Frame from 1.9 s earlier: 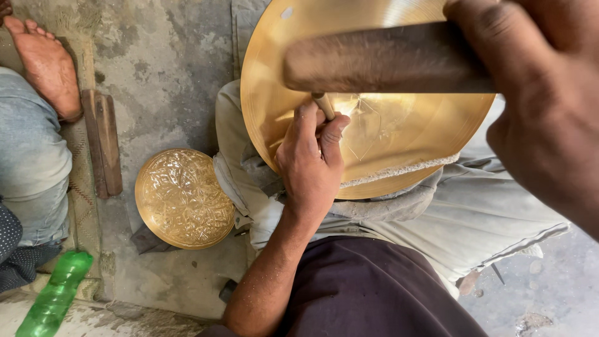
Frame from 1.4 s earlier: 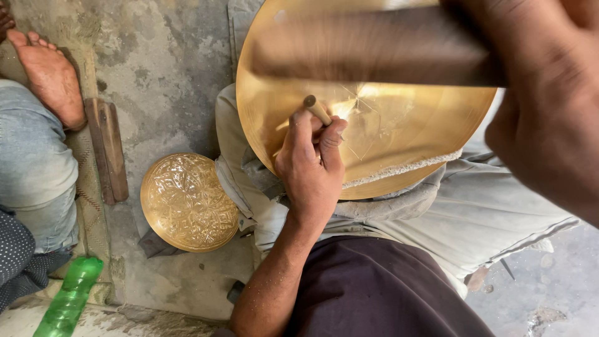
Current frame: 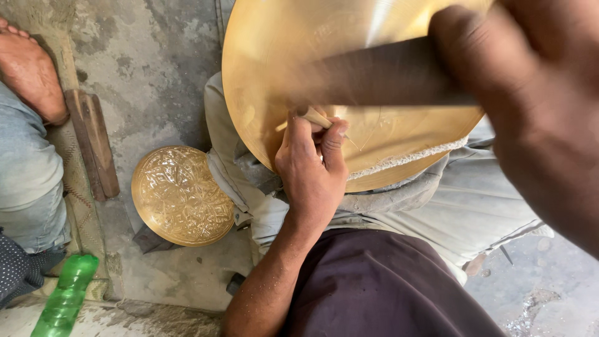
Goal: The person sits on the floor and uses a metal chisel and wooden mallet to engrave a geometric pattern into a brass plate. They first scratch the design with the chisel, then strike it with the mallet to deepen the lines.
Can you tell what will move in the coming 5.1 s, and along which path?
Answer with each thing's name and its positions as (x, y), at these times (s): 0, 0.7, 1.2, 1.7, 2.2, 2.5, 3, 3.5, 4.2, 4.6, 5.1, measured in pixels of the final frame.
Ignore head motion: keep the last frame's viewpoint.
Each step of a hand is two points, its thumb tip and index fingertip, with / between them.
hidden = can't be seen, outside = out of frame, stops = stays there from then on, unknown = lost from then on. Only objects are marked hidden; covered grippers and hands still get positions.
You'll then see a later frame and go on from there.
metal chisel: (318, 119) (330, 144) (338, 117) (319, 78) (365, 66) (366, 68) (367, 63) (370, 63) (369, 63) (375, 58) (389, 64)
wooden mallet stick: (412, 73) (394, 91) (414, 74) (593, 127) outside outside (579, 25) (515, 15) (545, 26) (565, 26) (595, 33)
left hand: (345, 121)/(327, 122) (358, 131)/(338, 132) (358, 123)/(341, 118) (343, 88)/(310, 57) (385, 80)/(365, 47) (388, 79)/(367, 51) (392, 76)/(369, 44) (390, 76)/(369, 47) (391, 76)/(370, 45) (394, 76)/(375, 42) (402, 84)/(389, 40)
right hand: (460, 43)/outside (489, 77)/(451, 27) (531, 59)/(516, 2) (534, 185)/(562, 162) (547, 176)/(570, 145) (551, 135)/(581, 99) (554, 83)/(586, 42) (557, 81)/(587, 42) (548, 83)/(574, 46) (553, 81)/(577, 42) (556, 84)/(578, 47)

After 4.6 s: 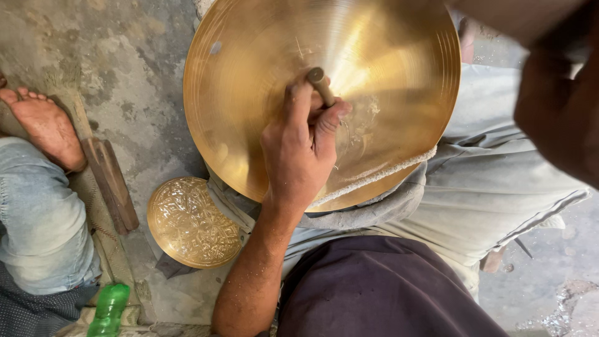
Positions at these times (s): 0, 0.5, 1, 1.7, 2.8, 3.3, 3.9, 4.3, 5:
metal chisel: (325, 91) (340, 93) (348, 95) (355, 101) (374, 114) (371, 120) (368, 131) (240, 121) (300, 105)
wooden mallet stick: (529, 19) (562, 21) (511, 37) (559, 39) (490, 78) (536, 100) (479, 113) (578, 159) (541, 38)
left hand: (345, 105)/(322, 77) (356, 109)/(334, 73) (361, 115)/(344, 81) (364, 121)/(353, 82) (368, 133)/(374, 96) (364, 143)/(369, 108) (360, 146)/(367, 114) (272, 122)/(254, 116) (314, 119)/(289, 85)
right hand: (527, 74)/(545, 33) (531, 76)/(547, 36) (528, 84)/(541, 46) (527, 90)/(538, 53) (525, 112)/(526, 75) (530, 133)/(516, 95) (525, 152)/(514, 129) (533, 176)/(532, 175) (495, 75)/(497, 64)

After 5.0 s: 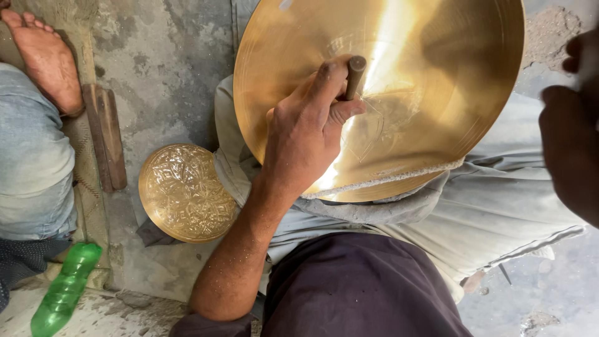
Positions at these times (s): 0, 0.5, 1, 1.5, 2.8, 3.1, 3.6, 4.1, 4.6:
metal chisel: (354, 83) (337, 88) (332, 103) (325, 110) (339, 140) (337, 133) (269, 119) (401, 72) (432, 75)
wooden mallet stick: (591, 70) (445, 30) (442, 51) (409, 35) (397, 93) (409, 84) (516, 135) (588, 169) (588, 167)
left hand: (363, 101)/(350, 60) (353, 101)/(332, 76) (349, 111)/(327, 98) (346, 117)/(327, 116) (354, 140)/(339, 132) (355, 141)/(339, 135) (304, 115)/(281, 111) (408, 95)/(410, 41) (421, 102)/(442, 47)
right hand: (535, 98)/(541, 87) (532, 68)/(535, 44) (533, 73)/(529, 40) (532, 81)/(516, 35) (540, 129)/(476, 65) (526, 134)/(492, 67) (545, 178)/(586, 130) (531, 214)/(567, 194) (560, 161)/(584, 141)

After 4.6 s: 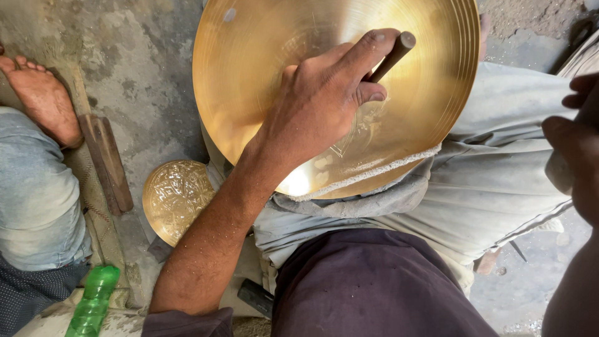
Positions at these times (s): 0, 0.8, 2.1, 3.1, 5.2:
metal chisel: (387, 62) (432, 99) (286, 20) (224, 187) (338, 42)
wooden mallet stick: (580, 131) (530, 170) (535, 199) (560, 186) hidden
large brass plate: (335, 71) (335, 71) (335, 71) (321, 84) (334, 72)
left hand: (385, 90)/(389, 33) (410, 88)/(445, 81) (303, 44)/outside (242, 185)/(232, 180) (360, 50)/(341, 45)
right hand: (550, 129)/(572, 105) (475, 214)/(509, 205) (518, 173)/(509, 184) (513, 198)/(517, 200) unknown

